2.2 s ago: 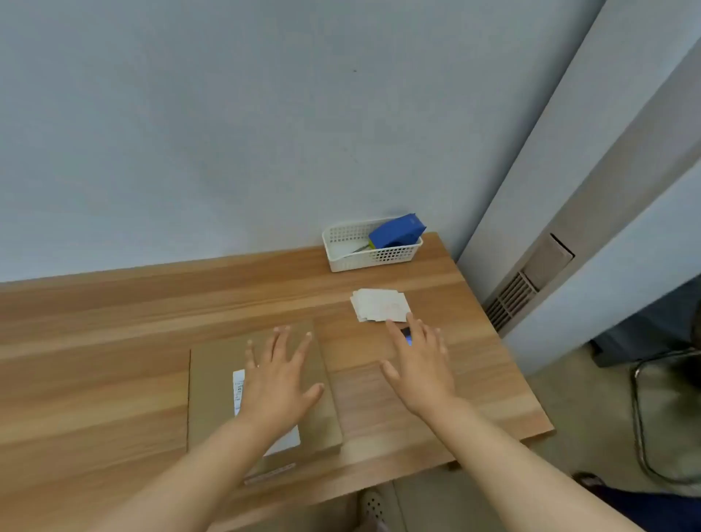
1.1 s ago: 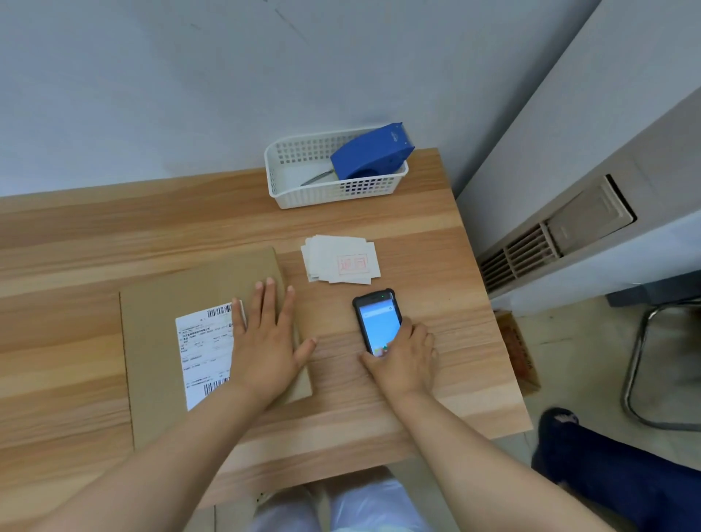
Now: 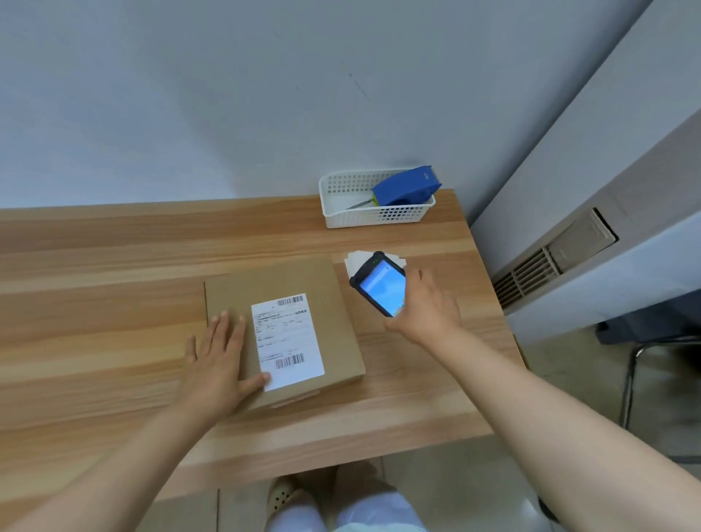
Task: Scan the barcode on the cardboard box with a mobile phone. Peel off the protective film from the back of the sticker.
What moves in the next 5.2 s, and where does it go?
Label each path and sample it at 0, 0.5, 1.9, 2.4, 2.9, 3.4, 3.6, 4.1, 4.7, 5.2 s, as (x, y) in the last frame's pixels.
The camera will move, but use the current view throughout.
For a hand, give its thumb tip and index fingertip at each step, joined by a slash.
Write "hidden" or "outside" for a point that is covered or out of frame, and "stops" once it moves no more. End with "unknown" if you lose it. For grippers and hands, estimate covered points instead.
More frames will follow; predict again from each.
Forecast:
black mobile phone: (389, 290) (363, 355) (451, 486) (405, 421) (408, 372) (411, 343) stops
white sticker with red stamp: (364, 262) (364, 262) (364, 262) (364, 262) (364, 262) (364, 262) (364, 262) (364, 262) (378, 262) (310, 212)
left hand: (270, 367)/(241, 312) (248, 391)/(227, 364) (260, 432)/(208, 384) (256, 409)/(203, 368) (250, 396)/(206, 356) (257, 391)/(222, 353) (259, 370)/(226, 343) (288, 326)/(257, 313) (304, 318)/(273, 295) (305, 218)/(306, 217)
right hand: (387, 320)/(406, 278) (367, 391)/(382, 328) (461, 527)/(461, 452) (406, 463)/(422, 406) (387, 389)/(424, 363) (392, 357)/(427, 339) (393, 350)/(427, 332) (381, 286)/(385, 266) (379, 269)/(383, 283) (308, 222)/(308, 225)

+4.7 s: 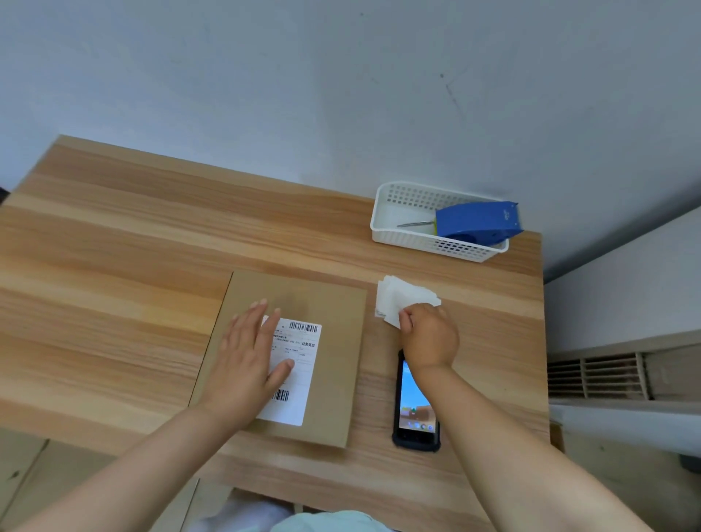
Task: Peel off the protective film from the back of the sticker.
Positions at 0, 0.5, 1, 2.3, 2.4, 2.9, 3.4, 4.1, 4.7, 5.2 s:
white sticker with red stamp: (412, 302) (331, 240) (273, 215) (281, 208) (281, 206) (322, 218) (336, 214) (333, 183) (345, 169) (360, 165)
white sticker with red stamp: hidden hidden hidden (276, 259) (349, 242) (413, 317) stops
left hand: (293, 350)/(275, 311) (303, 259)/(312, 254) (147, 217)/(167, 223) (143, 201)/(140, 211) (182, 204)/(187, 215) (282, 218)/(283, 222) (300, 203)/(307, 208) (294, 196)/(292, 192) (313, 170)/(316, 169) (350, 166)/(354, 162)
right hand: (406, 314)/(404, 332) (308, 262)/(310, 264) (194, 142)/(201, 170) (264, 157)/(259, 189) (356, 197)/(347, 216) (417, 267)/(426, 251) (298, 215)/(302, 195) (304, 190)/(305, 182) (322, 174)/(324, 165) (361, 165)/(359, 154)

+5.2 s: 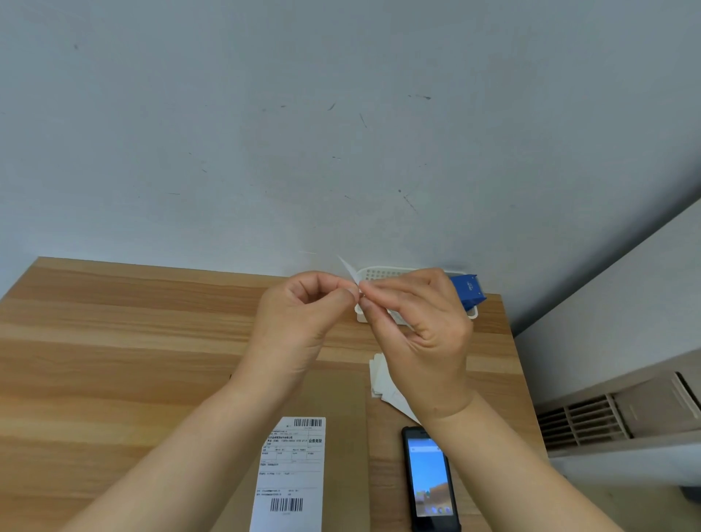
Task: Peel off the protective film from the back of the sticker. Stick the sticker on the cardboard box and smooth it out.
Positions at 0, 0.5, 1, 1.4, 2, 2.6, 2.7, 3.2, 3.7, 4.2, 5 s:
white sticker with red stamp: (356, 279) (366, 276) (350, 303) (390, 297) (477, 327) (432, 314) (418, 325) (341, 340) (267, 366) (249, 378) (252, 392)
translucent sticker backing film: hidden hidden hidden (366, 323) (371, 281) (382, 296) stops
left hand: (358, 293)/(365, 295) (360, 290)/(363, 291) (354, 291)/(356, 296) (342, 305)/(348, 308) (367, 282)/(369, 285) (388, 311)/(391, 307) (396, 317)/(397, 318) (322, 337)/(320, 344) (247, 363)/(244, 374) (226, 380)/(222, 384) (231, 393)/(225, 393)
right hand: (366, 291)/(364, 283) (369, 286)/(367, 284) (358, 296)/(356, 291) (420, 292)/(424, 292) (492, 333)/(490, 330) (441, 322)/(437, 320) (424, 323)/(421, 321) (358, 351)/(354, 359) (313, 369)/(313, 375) (280, 382)/(281, 394) (279, 394)/(280, 405)

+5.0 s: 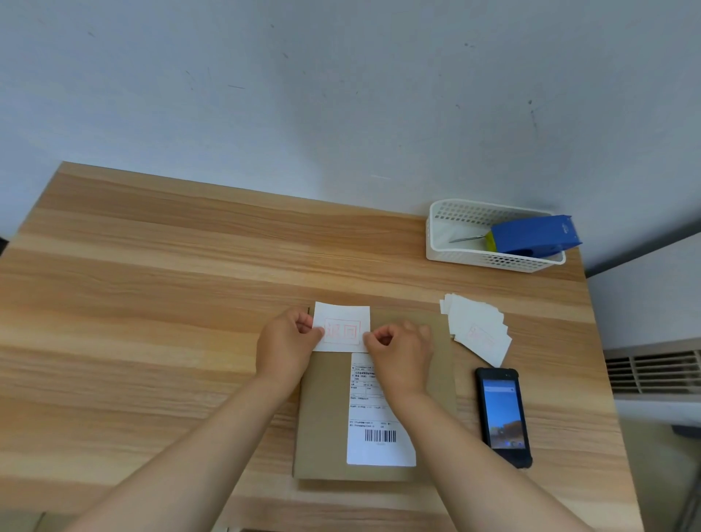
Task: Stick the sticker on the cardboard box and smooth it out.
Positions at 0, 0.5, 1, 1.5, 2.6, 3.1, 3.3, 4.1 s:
left hand: (320, 328)/(316, 327) (319, 330)/(313, 327) (322, 335)/(315, 310) (313, 336)/(305, 307) (327, 334)/(343, 302) (327, 336)/(333, 296) (326, 337)/(328, 296) (322, 335)/(320, 296)
right hand: (369, 332)/(370, 343) (368, 333)/(371, 344) (360, 344)/(377, 322) (357, 331)/(372, 316) (364, 324)/(373, 300) (355, 324)/(358, 299) (358, 324)/(366, 302) (356, 372)/(370, 341)

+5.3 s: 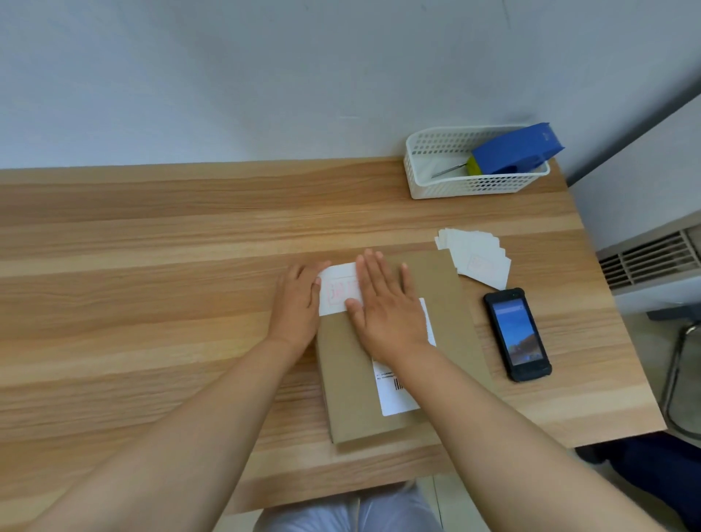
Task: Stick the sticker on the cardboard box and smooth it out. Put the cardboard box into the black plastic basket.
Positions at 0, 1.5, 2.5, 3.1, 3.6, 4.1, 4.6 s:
cardboard box with shipping label: (399, 341) (408, 356) outside hidden hidden hidden hidden
white sticker with red stamp: (343, 287) (357, 303) outside hidden hidden hidden hidden
left hand: (317, 278)/(329, 263) (406, 430)/(345, 365) outside unknown
right hand: (353, 296)/(362, 254) (461, 402)/(461, 329) outside unknown

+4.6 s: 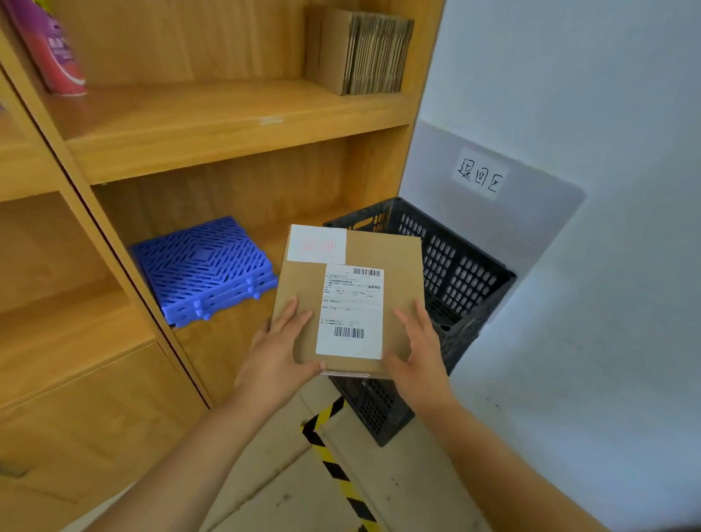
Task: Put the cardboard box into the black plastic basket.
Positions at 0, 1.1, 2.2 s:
cardboard box with shipping label: (349, 301) (403, 216) (388, 264)
white sticker with red stamp: (317, 245) (403, 185) (393, 243)
left hand: (327, 359)/(308, 302) (379, 229)/(386, 204) (360, 267)/(377, 255)
right hand: (388, 351)/(392, 305) (406, 246)/(414, 231) (384, 285)/(388, 276)

